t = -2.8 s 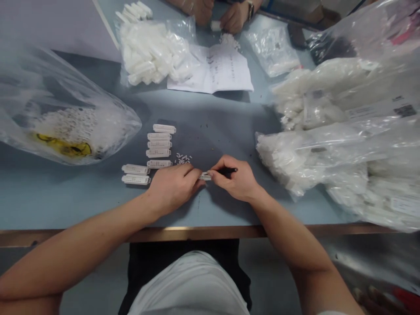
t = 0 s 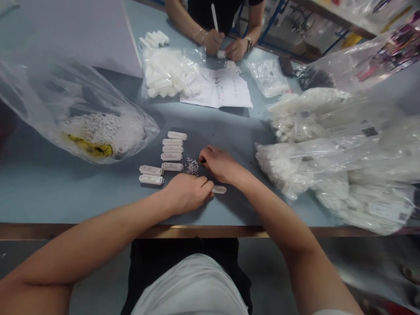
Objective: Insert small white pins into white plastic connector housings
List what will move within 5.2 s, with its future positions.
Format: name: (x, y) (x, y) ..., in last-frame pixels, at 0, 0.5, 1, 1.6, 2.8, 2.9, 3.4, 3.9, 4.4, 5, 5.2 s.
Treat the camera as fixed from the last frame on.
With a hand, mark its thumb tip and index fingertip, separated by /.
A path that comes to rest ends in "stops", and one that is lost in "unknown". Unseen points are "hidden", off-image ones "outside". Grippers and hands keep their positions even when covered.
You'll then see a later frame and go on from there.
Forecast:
white plastic connector housing: (218, 189) (216, 179) (215, 179) (215, 180) (215, 179) (215, 180) (217, 185) (215, 183) stops
thin black hand tool: (204, 160) (231, 173) (225, 177) (222, 184) (226, 190) (227, 188) (204, 161) (220, 157) (234, 174) (230, 180) (230, 180)
right hand: (206, 162)/(201, 162) (227, 176)/(223, 177) (228, 178)/(221, 180) (227, 180)/(222, 182) (229, 186)/(221, 183) (230, 184)/(221, 181) (201, 162)/(195, 163) (211, 159)/(209, 159) (227, 175)/(222, 175) (228, 179)/(222, 181) (227, 178)/(222, 181)

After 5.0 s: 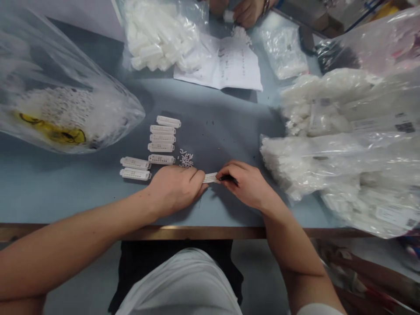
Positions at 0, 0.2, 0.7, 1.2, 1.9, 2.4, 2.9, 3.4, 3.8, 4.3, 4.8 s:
white plastic connector housing: (211, 178) (211, 178) (210, 178) (210, 178) (213, 186) (212, 187) (209, 178) stops
thin black hand tool: (228, 179) (228, 178) (222, 179) (229, 187) (214, 162) (201, 152) (233, 168) (228, 175) (228, 179) (220, 189) (221, 191)
right hand: (226, 177)/(218, 179) (224, 176)/(218, 179) (223, 179)/(217, 180) (224, 181)/(217, 179) (212, 162)/(201, 161) (197, 155)/(196, 157) (225, 168)/(219, 169) (218, 178)/(215, 179) (221, 177)/(215, 180) (220, 180)/(215, 180) (221, 182)/(213, 182)

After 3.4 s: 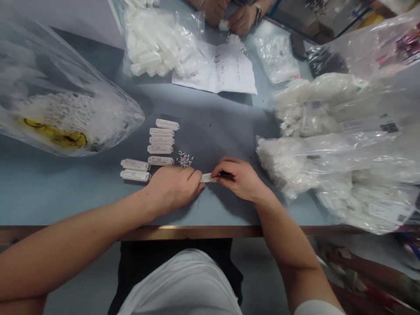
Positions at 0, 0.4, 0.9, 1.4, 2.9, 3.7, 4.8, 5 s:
thin black hand tool: (226, 175) (226, 179) (218, 188) (219, 191) (232, 171) (225, 177) (220, 190) (217, 192)
right hand: (216, 178)/(213, 179) (219, 177)/(213, 180) (218, 179)/(213, 180) (219, 181)/(211, 182) (222, 171)/(217, 172) (213, 180)/(209, 180) (220, 182)/(211, 186) (219, 184)/(212, 185)

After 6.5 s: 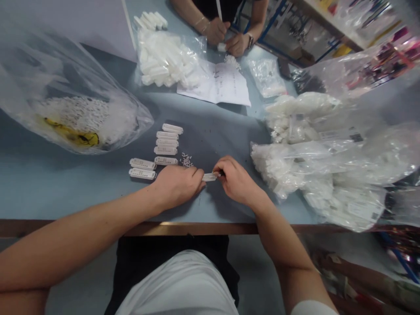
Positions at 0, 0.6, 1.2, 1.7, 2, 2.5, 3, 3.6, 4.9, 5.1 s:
white plastic connector housing: (209, 177) (208, 177) (208, 177) (207, 177) (207, 177) (207, 177) (210, 176) (209, 176) (212, 188) (211, 188)
thin black hand tool: (221, 173) (214, 181) (214, 183) (213, 182) (212, 182) (209, 182) (221, 192) (223, 190) (196, 155) (195, 157)
left hand: (204, 181)/(195, 180) (205, 182)/(194, 183) (205, 182)/(194, 182) (205, 181)/(194, 183) (205, 181)/(194, 183) (202, 181)/(194, 184) (205, 181)/(195, 182) (206, 181)/(194, 182) (206, 192)/(197, 189) (206, 191)/(197, 188)
right hand: (221, 172)/(214, 173) (217, 176)/(211, 179) (216, 178)/(211, 181) (217, 179)/(210, 181) (215, 181)/(211, 182) (214, 180)/(211, 182) (218, 186)/(210, 178) (220, 183)/(211, 176) (196, 157)/(191, 158) (197, 160)/(194, 158)

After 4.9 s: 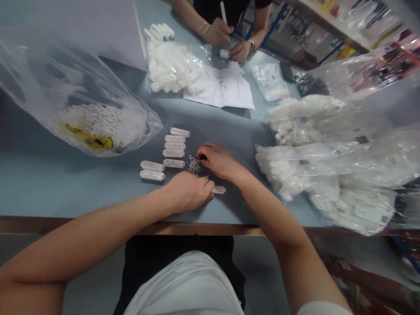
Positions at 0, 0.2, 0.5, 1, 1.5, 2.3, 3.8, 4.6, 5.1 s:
white plastic connector housing: (218, 189) (217, 189) (216, 181) (214, 180) (214, 180) (213, 180) (213, 178) (214, 178) (219, 188)
thin black hand tool: (202, 157) (201, 159) (229, 161) (231, 177) (227, 179) (227, 178) (218, 191) (223, 191) (207, 168)
left hand: (212, 192)/(204, 190) (212, 192)/(203, 189) (211, 186)/(202, 183) (211, 184)/(201, 183) (211, 183)/(202, 185) (212, 182)/(201, 184) (210, 182)/(201, 184) (210, 181)/(201, 184) (213, 192)/(204, 189)
right hand: (202, 159)/(197, 160) (204, 161)/(200, 160) (222, 163)/(219, 160) (226, 178)/(218, 178) (217, 181)/(216, 183) (216, 180)/(215, 183) (220, 185)/(212, 182) (222, 186)/(213, 181) (207, 166)/(201, 169)

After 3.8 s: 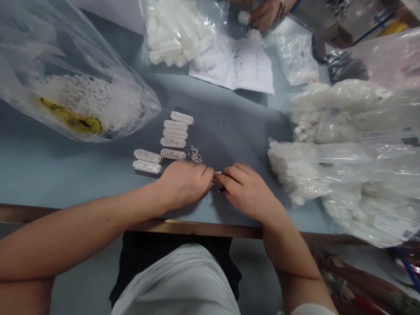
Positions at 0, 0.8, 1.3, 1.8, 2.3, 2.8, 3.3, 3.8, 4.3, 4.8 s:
white plastic connector housing: (217, 175) (218, 174) (223, 186) (222, 185) (222, 183) (217, 179) (217, 178) (216, 178) (217, 176) (223, 187)
thin black hand tool: (221, 190) (227, 191) (211, 162) (216, 154) (230, 157) (234, 180) (232, 180) (224, 182) (223, 192) (217, 163)
left hand: (212, 179)/(202, 181) (213, 179)/(202, 180) (216, 190)/(205, 186) (215, 189)/(204, 185) (215, 187)/(204, 183) (216, 182)/(204, 180) (217, 183)/(204, 181) (218, 181)/(203, 180) (214, 179)/(203, 181) (215, 190)/(205, 186)
right hand: (224, 184)/(215, 178) (226, 185)/(217, 178) (210, 160)/(203, 163) (214, 157)/(212, 158) (222, 156)/(217, 156) (222, 179)/(219, 181) (221, 179)/(220, 181) (228, 177)/(217, 179) (224, 183)/(216, 183) (220, 163)/(210, 163)

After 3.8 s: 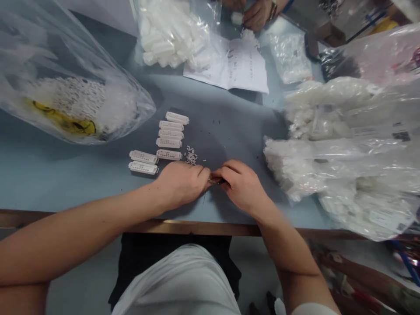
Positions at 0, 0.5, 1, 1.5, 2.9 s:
white plastic connector housing: (213, 178) (213, 175) (219, 186) (217, 178) (212, 175)
thin black hand tool: (220, 181) (220, 191) (213, 162) (231, 160) (214, 180)
left hand: (214, 181)/(199, 180) (210, 179)/(199, 181) (212, 190)/(201, 186) (210, 183)/(199, 180) (206, 178)/(200, 179)
right hand: (224, 176)/(214, 178) (221, 182)/(212, 183) (216, 163)/(206, 162) (223, 161)/(220, 160) (218, 176)/(213, 179)

